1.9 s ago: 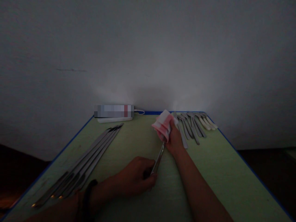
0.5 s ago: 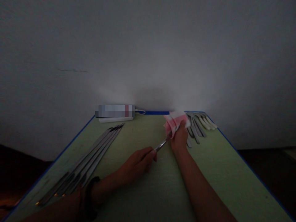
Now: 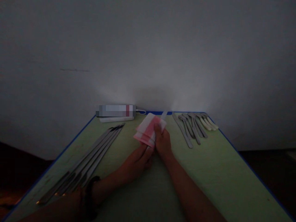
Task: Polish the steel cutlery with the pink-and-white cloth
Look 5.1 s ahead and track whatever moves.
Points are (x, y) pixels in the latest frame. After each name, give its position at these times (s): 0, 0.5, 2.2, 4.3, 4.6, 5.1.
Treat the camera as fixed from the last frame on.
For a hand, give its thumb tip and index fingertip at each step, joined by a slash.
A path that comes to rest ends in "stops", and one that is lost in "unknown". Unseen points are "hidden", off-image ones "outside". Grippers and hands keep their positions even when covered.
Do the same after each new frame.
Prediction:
pink-and-white cloth: (149, 129) (178, 123) (171, 126) (180, 125) (160, 130) (150, 132)
steel table knife: (152, 138) (167, 143) (164, 142) (168, 150) (159, 141) (158, 137)
left hand: (152, 147)/(152, 157) (157, 161)/(156, 164) (155, 151)/(159, 159) (160, 171)/(158, 180) (154, 156)/(152, 169) (154, 152)/(150, 167)
right hand: (157, 125)/(152, 132) (184, 120)/(177, 123) (183, 120)/(171, 128) (180, 121)/(176, 121) (170, 122)/(159, 129) (163, 125)/(154, 131)

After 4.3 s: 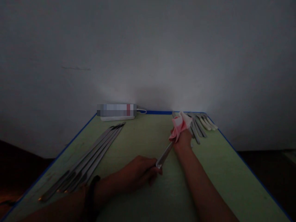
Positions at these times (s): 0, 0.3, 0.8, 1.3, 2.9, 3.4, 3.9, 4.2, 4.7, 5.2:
pink-and-white cloth: (180, 125) (160, 129) (150, 132) (147, 132) (162, 119) (150, 126) (164, 119) (149, 125) (140, 118) (137, 124)
steel table knife: (168, 149) (160, 141) (158, 136) (157, 135) (156, 136) (150, 135) (158, 137) (151, 134) (142, 130) (141, 127)
left hand: (160, 169)/(158, 178) (155, 155)/(152, 167) (154, 151)/(150, 165) (152, 147)/(151, 164) (152, 150)/(156, 153) (150, 143)/(153, 149) (154, 148)/(158, 153) (149, 141)/(153, 146) (138, 133)/(142, 137) (138, 132)/(139, 141)
right hand: (180, 120)/(176, 120) (170, 122)/(160, 129) (163, 125)/(155, 130) (159, 126)/(152, 129) (168, 113)/(160, 115) (155, 117)/(152, 120) (171, 111)/(161, 114) (155, 116)/(148, 121) (147, 110)/(142, 115) (141, 115)/(141, 124)

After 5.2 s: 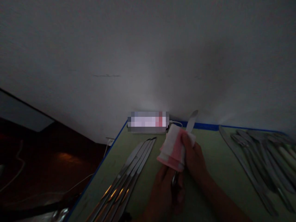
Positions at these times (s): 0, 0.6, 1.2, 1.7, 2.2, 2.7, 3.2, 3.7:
pink-and-white cloth: (175, 148) (176, 150) (185, 159) (192, 154) (205, 137) (193, 161) (210, 165) (222, 161)
steel table knife: (181, 153) (183, 158) (193, 172) (200, 178) (209, 172) (197, 171) (209, 180) (213, 186)
left hand: (178, 164)/(179, 176) (181, 171)/(184, 179) (190, 181)/(189, 198) (208, 206)/(201, 205) (208, 199)/(203, 213) (204, 205)/(203, 196) (207, 196)/(202, 216) (211, 214)/(205, 208)
right hand: (182, 136)/(180, 147) (184, 140)/(183, 151) (195, 151)/(189, 160) (206, 148)/(195, 153) (219, 134)/(205, 138) (207, 153)/(197, 152) (222, 151)/(205, 152) (230, 152)/(211, 147)

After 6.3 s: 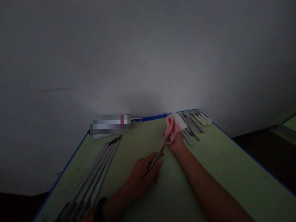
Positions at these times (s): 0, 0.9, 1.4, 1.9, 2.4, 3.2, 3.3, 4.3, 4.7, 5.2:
pink-and-white cloth: (173, 126) (164, 128) (169, 127) (163, 129) (160, 129) (161, 130) (167, 128) (170, 127) (153, 134) (163, 129)
steel table knife: (164, 146) (160, 145) (165, 148) (160, 144) (160, 145) (162, 151) (167, 151) (168, 150) (158, 146) (164, 148)
left hand: (161, 160)/(164, 155) (160, 157)/(162, 152) (163, 167)/(161, 171) (157, 155)/(159, 145) (159, 159)/(166, 154) (162, 174)/(168, 180) (162, 179)/(167, 187) (162, 182)/(165, 192) (158, 160)/(160, 167) (161, 157)/(161, 167)
right hand: (172, 121)/(170, 124) (167, 122)/(164, 123) (173, 121)/(168, 125) (167, 121)/(162, 124) (167, 121)/(161, 125) (169, 122)/(163, 124) (172, 121)/(166, 123) (174, 119)/(168, 122) (161, 124)/(155, 133) (170, 122)/(163, 125)

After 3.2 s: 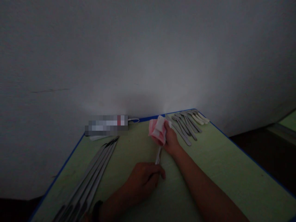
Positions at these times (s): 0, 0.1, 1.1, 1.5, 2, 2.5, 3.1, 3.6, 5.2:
pink-and-white cloth: (158, 130) (165, 128) (168, 128) (150, 135) (161, 130) (146, 136) (158, 130) (159, 130) (175, 124)
steel table knife: (160, 151) (164, 152) (165, 150) (155, 147) (161, 148) (154, 139) (160, 147) (158, 146) (168, 146)
left hand: (159, 175)/(165, 180) (159, 179)/(164, 187) (159, 183)/(162, 194) (155, 161)/(158, 168) (159, 157)/(159, 168) (148, 146)/(153, 166) (159, 164)/(155, 177) (156, 157)/(158, 163) (160, 162)/(163, 168)
right hand: (166, 122)/(160, 124) (170, 122)/(163, 123) (171, 119)/(165, 123) (158, 125)/(152, 133) (167, 122)/(161, 126) (153, 128)/(149, 136) (166, 122)/(160, 127) (167, 122)/(161, 128) (185, 117)/(177, 123)

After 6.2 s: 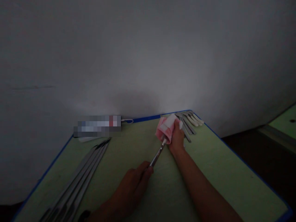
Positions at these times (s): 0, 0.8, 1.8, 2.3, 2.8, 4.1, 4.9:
pink-and-white cloth: (167, 128) (143, 140) (169, 126) (174, 123) (138, 145) stops
steel table knife: (160, 149) (148, 148) (163, 154) (161, 149) (146, 149) (166, 126) (168, 129)
left hand: (152, 169)/(153, 176) (149, 162)/(152, 170) (157, 181)/(157, 193) (153, 167)/(152, 179) (145, 155)/(148, 164) (148, 170)/(156, 161) (148, 169)/(155, 161)
right hand: (177, 121)/(169, 127) (152, 130)/(149, 142) (176, 120)/(170, 127) (181, 117)/(174, 124) (158, 127)/(153, 130) (162, 125)/(162, 123) (163, 128)/(163, 124)

